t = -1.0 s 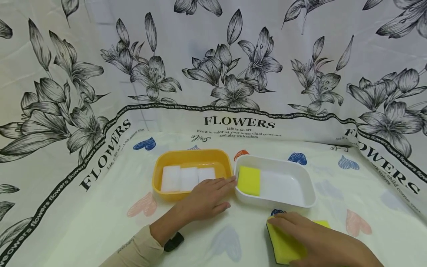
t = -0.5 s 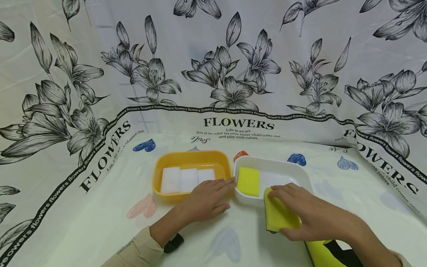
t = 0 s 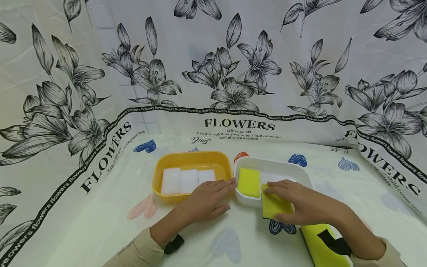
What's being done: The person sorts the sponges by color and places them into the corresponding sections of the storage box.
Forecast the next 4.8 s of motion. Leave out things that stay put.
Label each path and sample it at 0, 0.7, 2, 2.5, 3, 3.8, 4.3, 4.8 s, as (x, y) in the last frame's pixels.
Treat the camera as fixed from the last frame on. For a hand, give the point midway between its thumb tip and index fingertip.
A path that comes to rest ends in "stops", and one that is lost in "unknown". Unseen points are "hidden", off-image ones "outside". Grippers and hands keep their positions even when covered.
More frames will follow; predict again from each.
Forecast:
yellow sponge with dark scouring pad: (276, 202) (278, 196) (274, 191) (272, 188) stops
right hand: (264, 206) (267, 198) (265, 194) (265, 195) (265, 195) (305, 241) (305, 259) (306, 254)

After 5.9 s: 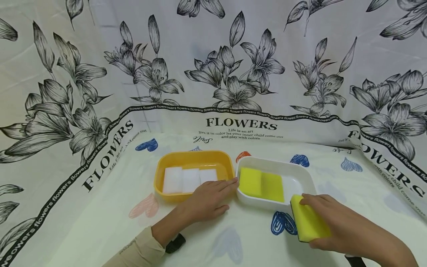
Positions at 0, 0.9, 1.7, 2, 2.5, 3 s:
yellow sponge with dark scouring pad: (310, 219) (304, 208) (298, 199) (296, 198) (297, 196) (295, 193)
right hand: (299, 226) (296, 215) (294, 206) (293, 204) (291, 203) (290, 202)

